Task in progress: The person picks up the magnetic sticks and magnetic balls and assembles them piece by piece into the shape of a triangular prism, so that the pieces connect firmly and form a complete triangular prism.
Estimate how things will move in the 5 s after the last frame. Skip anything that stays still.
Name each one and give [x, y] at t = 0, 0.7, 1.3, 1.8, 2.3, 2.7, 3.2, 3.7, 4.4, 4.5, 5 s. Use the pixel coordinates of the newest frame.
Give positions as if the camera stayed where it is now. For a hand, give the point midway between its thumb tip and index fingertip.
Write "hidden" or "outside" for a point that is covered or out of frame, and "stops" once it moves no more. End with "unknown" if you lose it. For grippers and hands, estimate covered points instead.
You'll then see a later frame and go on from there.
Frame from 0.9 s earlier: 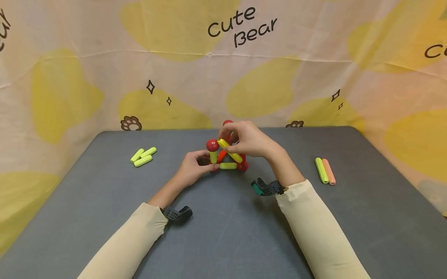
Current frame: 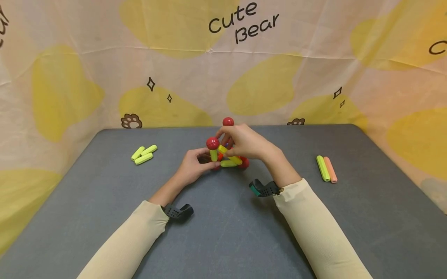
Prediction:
magnetic stick and ball structure: [226, 151] [226, 150] [229, 150] [233, 151] [237, 150] [236, 149] [242, 147] stops
long yellow magnetic stick: [230, 154] [230, 153] [230, 152] [236, 153] [245, 152] [247, 147] [249, 141] [246, 142] stops
left hand: [216, 160] [216, 160] [216, 160] [223, 164] [232, 166] [238, 169] [221, 154] [224, 159] stops
right hand: [218, 148] [218, 146] [236, 126] [243, 160] [236, 168] [243, 165] [254, 156] [253, 157] [315, 156] [316, 158] [313, 161]

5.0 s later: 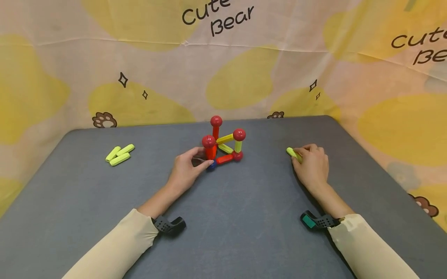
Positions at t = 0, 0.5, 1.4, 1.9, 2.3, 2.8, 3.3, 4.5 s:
long yellow magnetic stick: [225, 139] [225, 139] [226, 139] [225, 138] [223, 140] [228, 142] [228, 141] [217, 135]
long lime green magnetic stick: [295, 156] [282, 148] [231, 153] [231, 153] [228, 150] [222, 151] [224, 151] hidden
left hand: [208, 157] [209, 158] [209, 157] [208, 157] [206, 155] [206, 155] [208, 155] [196, 145]
right hand: [292, 153] [276, 146] [225, 153] [240, 143] [228, 150] [232, 152] [231, 153] [229, 154]

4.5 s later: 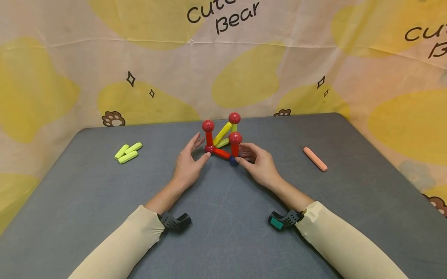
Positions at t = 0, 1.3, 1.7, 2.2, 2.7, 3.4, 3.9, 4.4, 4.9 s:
long peach magnetic stick: [315, 159] [315, 159] [315, 159] [316, 159] [314, 155] [267, 145] [240, 152] [238, 156] [236, 156]
left hand: [201, 143] [208, 151] [208, 151] [208, 151] [209, 152] [211, 155] [214, 157] stops
right hand: [234, 152] [235, 155] [264, 143] [302, 145] [299, 146] [254, 136] [227, 149] [225, 153] [242, 138]

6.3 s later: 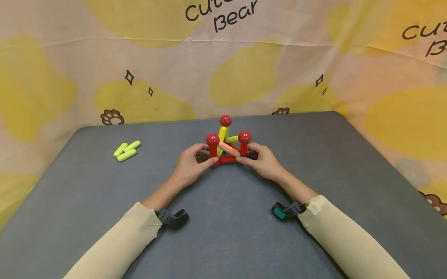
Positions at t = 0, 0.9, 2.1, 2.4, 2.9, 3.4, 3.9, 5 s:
short lime green magnetic stick: [127, 155] [129, 152] [160, 143] [189, 126] [228, 127] [231, 136] stops
left hand: [211, 154] [133, 151] [161, 143] [190, 128] [229, 128] [233, 136] [234, 138] [229, 140]
right hand: [235, 156] [236, 157] [235, 156] [236, 158] [237, 158] [237, 158] [237, 157] [243, 136]

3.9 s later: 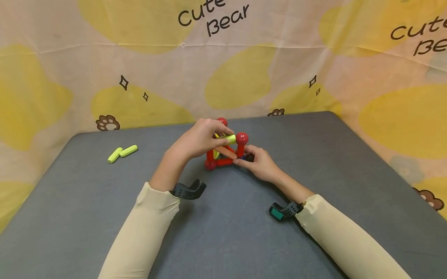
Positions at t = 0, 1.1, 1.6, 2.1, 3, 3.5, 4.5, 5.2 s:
magnetic stick and ball structure: [225, 148] [223, 147] [227, 147] [232, 146] [224, 145] [225, 145] [216, 140] [212, 140]
long yellow magnetic stick: hidden hidden [219, 136] [221, 137] [215, 149] [221, 151] [213, 146] [213, 146]
long lime green magnetic stick: hidden hidden hidden hidden [223, 138] [224, 137] [207, 132] [207, 132]
long peach magnetic stick: [226, 152] [226, 152] [230, 152] [238, 149] hidden hidden [215, 136] [215, 136]
short lime green magnetic stick: [227, 139] [225, 141] [229, 140] [237, 137] [236, 135] [235, 134] [219, 124] [219, 124]
short lime green magnetic stick: [129, 151] [129, 151] [129, 151] [129, 151] [129, 151] [129, 151] [130, 150] [140, 141]
left hand: [230, 141] [225, 142] [199, 127] [174, 129] [209, 130] [213, 135] [127, 142] [141, 139]
right hand: [233, 159] [239, 138] [243, 135] [248, 128] [225, 144] [231, 143] [225, 130] [221, 129]

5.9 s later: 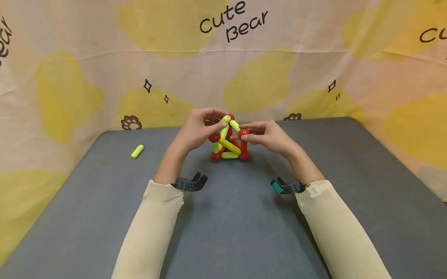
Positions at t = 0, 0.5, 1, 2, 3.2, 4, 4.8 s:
long lime green magnetic stick: [223, 134] hidden hidden [228, 142] [231, 142] stops
short lime green magnetic stick: [235, 126] [235, 126] [235, 126] [226, 122] stops
short lime green magnetic stick: [223, 121] [231, 131] [229, 134] [239, 124] stops
short lime green magnetic stick: [138, 151] [138, 151] [138, 151] [138, 151] [139, 149] [155, 128] [236, 123]
left hand: [225, 121] [232, 132] [232, 134] [221, 125] [137, 147] [156, 125] [231, 124]

